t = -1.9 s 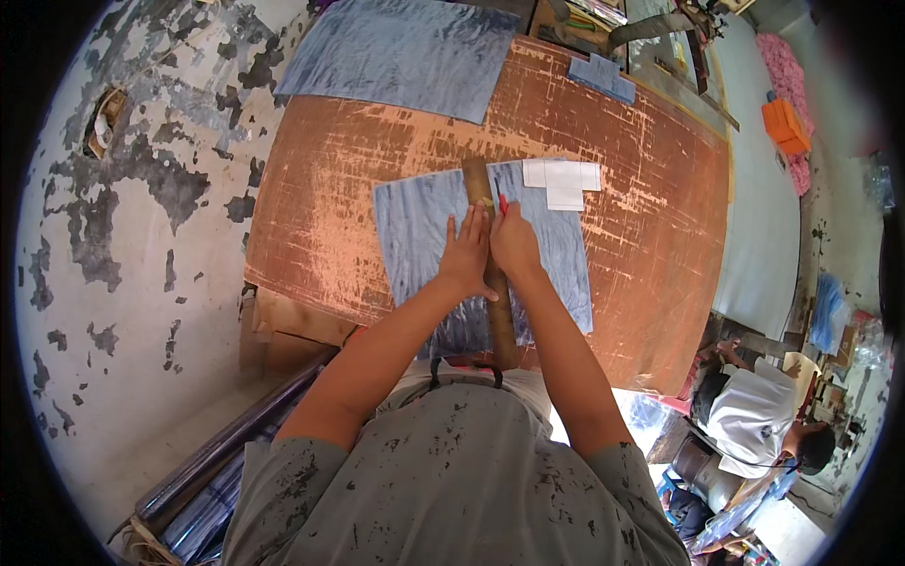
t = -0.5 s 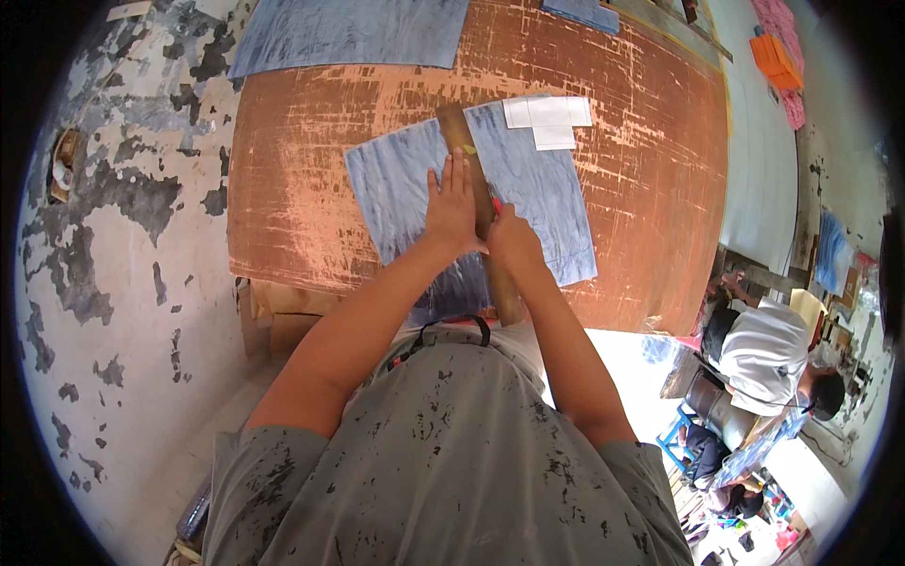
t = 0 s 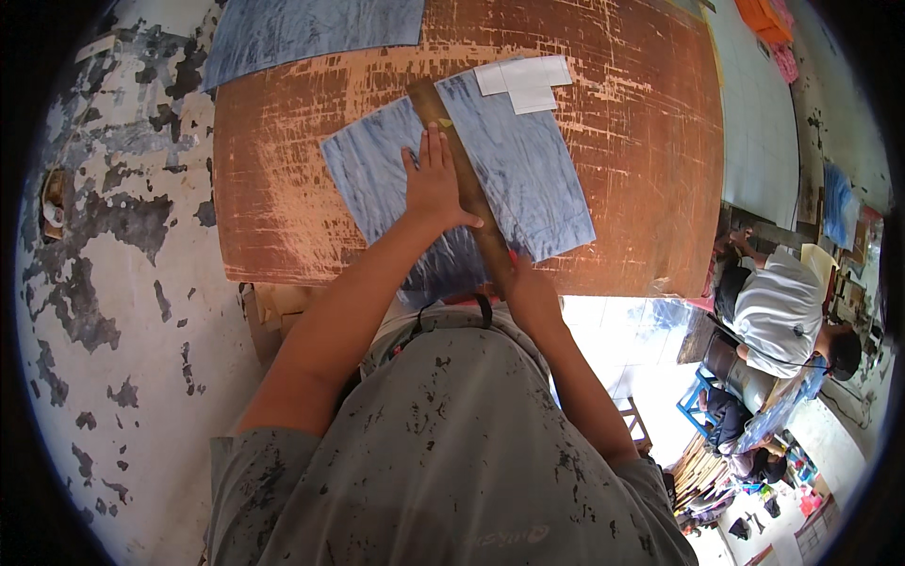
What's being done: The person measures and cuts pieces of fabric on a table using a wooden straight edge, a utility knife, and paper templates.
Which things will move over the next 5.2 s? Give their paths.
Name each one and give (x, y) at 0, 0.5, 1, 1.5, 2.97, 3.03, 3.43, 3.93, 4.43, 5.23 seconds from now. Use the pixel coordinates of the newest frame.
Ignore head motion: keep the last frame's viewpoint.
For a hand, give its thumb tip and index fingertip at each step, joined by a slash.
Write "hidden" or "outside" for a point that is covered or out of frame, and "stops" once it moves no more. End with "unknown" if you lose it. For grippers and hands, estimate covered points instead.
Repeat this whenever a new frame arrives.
red utility knife: (512, 256) (528, 297) (486, 150) (445, 95) (484, 127) (470, 115) (447, 97) (484, 176) (525, 288) (453, 97)
right hand: (509, 277)/(519, 269) (529, 307)/(535, 304) (485, 164)/(496, 168) (439, 117)/(458, 110) (490, 159)/(502, 164) (470, 131)/(482, 136) (439, 115)/(459, 107) (480, 192)/(492, 189) (525, 299)/(531, 298) (446, 121)/(465, 115)

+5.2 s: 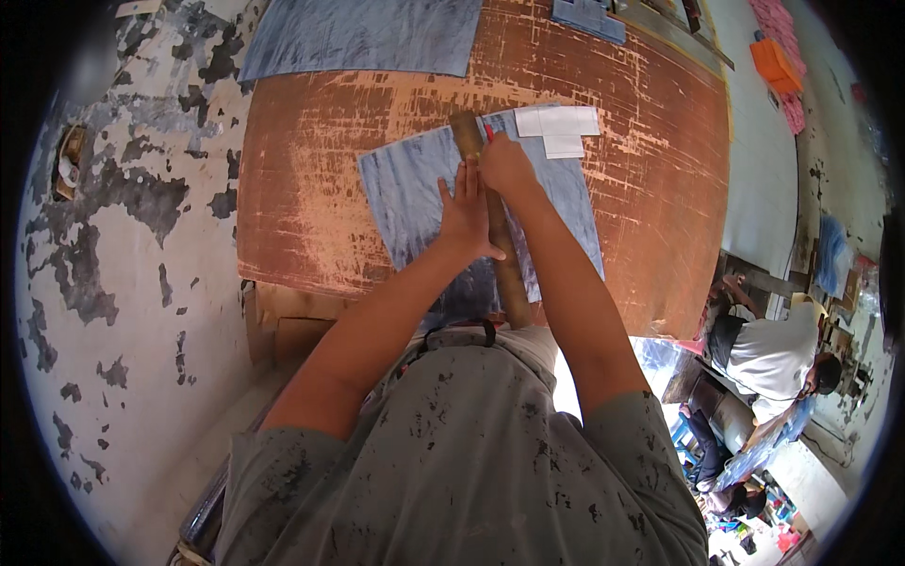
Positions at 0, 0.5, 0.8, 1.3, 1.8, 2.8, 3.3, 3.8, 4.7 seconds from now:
red utility knife: (489, 132) (509, 201) (535, 304) (531, 229) (487, 134) (551, 313) (489, 125) (526, 263) (489, 125)
right hand: (481, 154)/(498, 150) (508, 213)/(516, 216) (529, 312)/(536, 311) (531, 244)/(539, 247) (478, 152)/(494, 152) (551, 321)/(556, 322) (482, 141)/(494, 141) (526, 271)/(533, 275) (485, 138)/(497, 141)

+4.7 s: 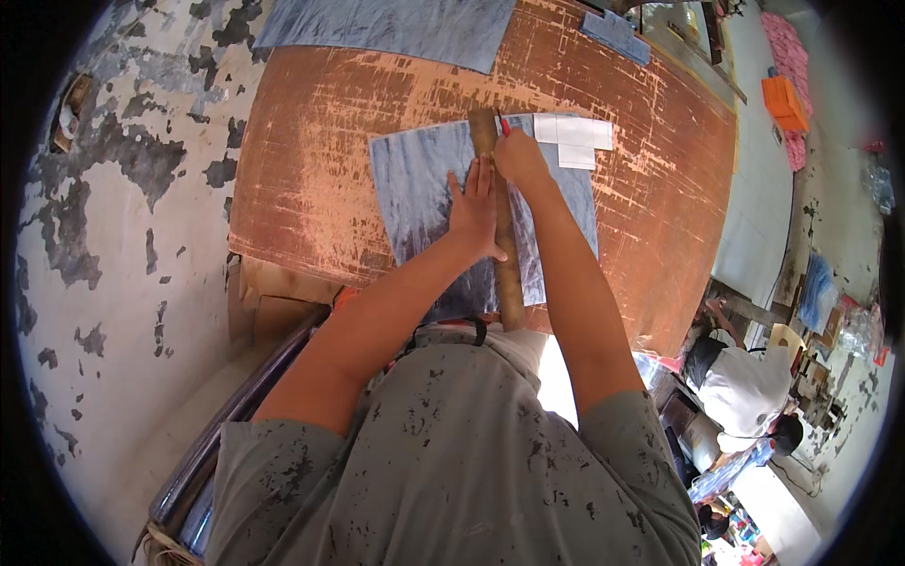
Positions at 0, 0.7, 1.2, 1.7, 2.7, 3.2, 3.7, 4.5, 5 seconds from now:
red utility knife: (505, 126) (529, 309) (549, 306) (509, 131) (501, 131) (498, 131) (509, 194) (524, 323) (540, 251)
right hand: (499, 139)/(510, 143) (525, 312)/(531, 315) (545, 314)/(551, 319) (499, 142)/(509, 146) (489, 152)/(505, 148) (490, 151)/(506, 149) (509, 205)/(517, 210) (522, 329)/(526, 333) (536, 262)/(541, 267)

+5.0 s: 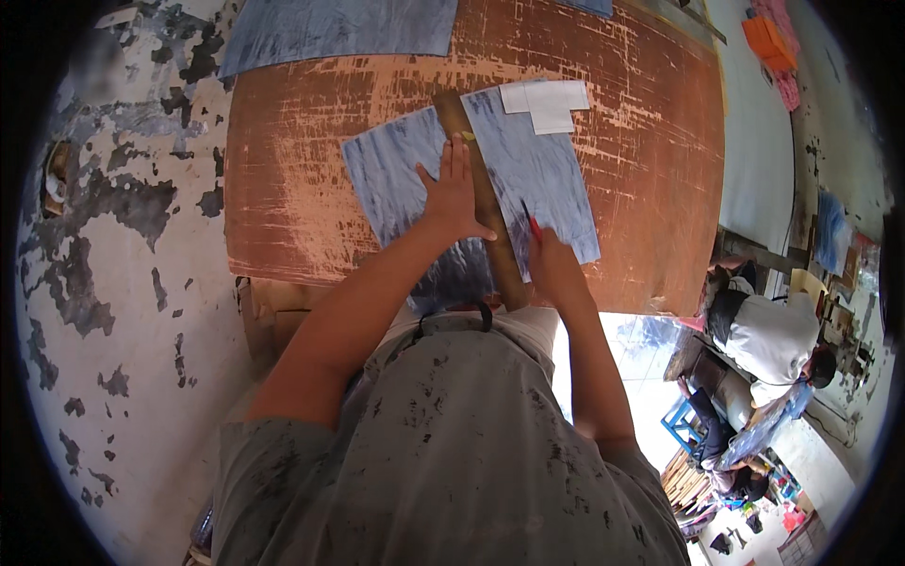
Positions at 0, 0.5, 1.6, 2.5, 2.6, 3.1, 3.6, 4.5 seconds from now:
red utility knife: (533, 225) (474, 106) (543, 285) (495, 161) (506, 193) (538, 308) (505, 129) (517, 233)
right hand: (530, 238)/(537, 242) (466, 131)/(479, 124) (540, 289)/(549, 293) (494, 168)/(505, 176) (505, 201)/(515, 208) (536, 315)/(542, 316) (503, 143)/(514, 151) (515, 239)/(523, 249)

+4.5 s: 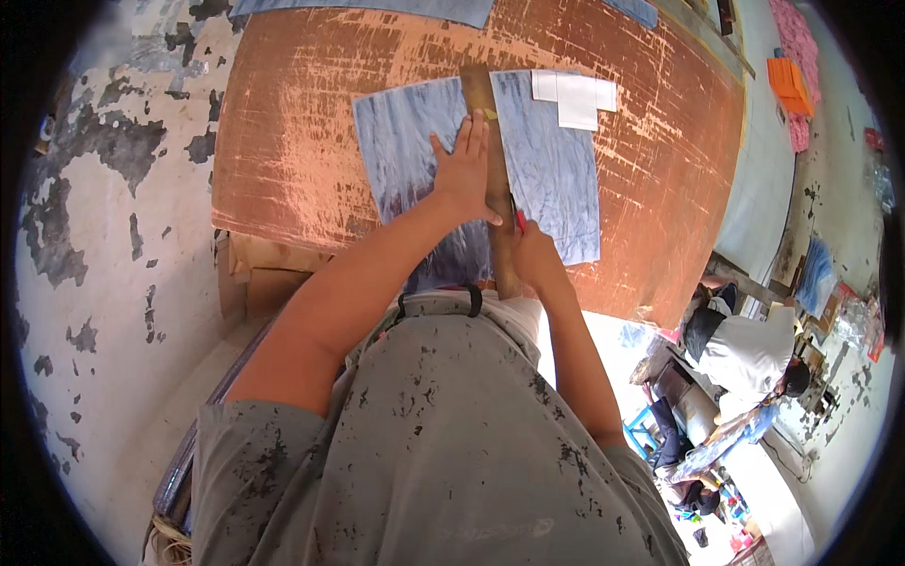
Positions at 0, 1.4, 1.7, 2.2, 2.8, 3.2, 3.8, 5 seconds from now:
red utility knife: (519, 219) (498, 85) (511, 153) (527, 279) (525, 141) (497, 83) (523, 248) (513, 101)
right hand: (517, 225)/(522, 236) (492, 106)/(503, 113) (502, 171)/(513, 180) (524, 286)/(527, 289) (520, 149)/(529, 158) (486, 95)/(500, 109) (520, 258)/(524, 262) (509, 110)/(517, 121)

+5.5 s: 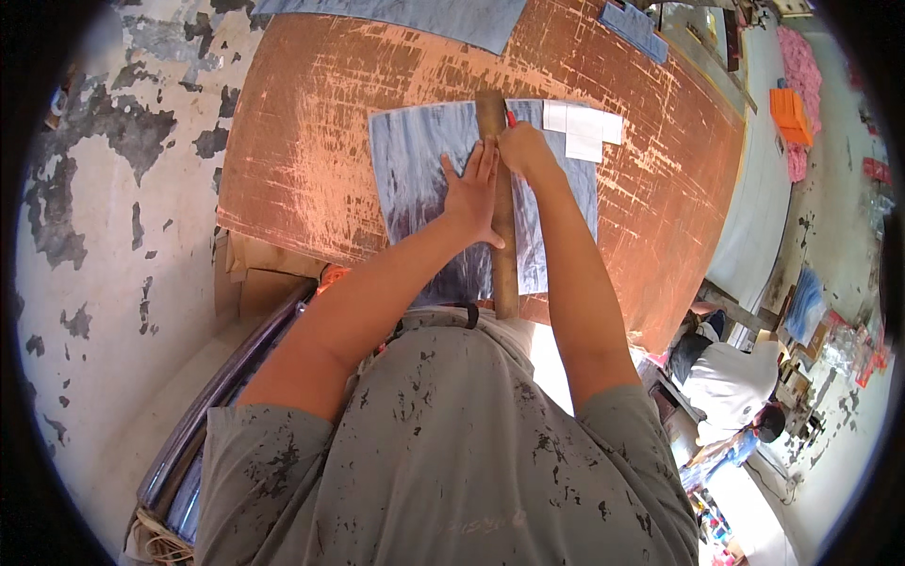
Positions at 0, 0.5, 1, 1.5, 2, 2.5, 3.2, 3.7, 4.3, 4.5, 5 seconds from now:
red utility knife: (511, 119) (518, 216) (518, 290) (518, 322) (555, 270) (511, 119) (518, 192) (511, 118) (521, 197) (530, 172) (512, 116)
right hand: (497, 139)/(511, 142) (513, 225)/(517, 230) (514, 296)/(518, 300) (514, 329)/(517, 334) (550, 279)/(553, 288) (492, 138)/(506, 140) (514, 197)/(523, 207) (501, 130)/(509, 139) (516, 200)/(520, 211) (525, 179)/(530, 191) (504, 136)/(513, 150)

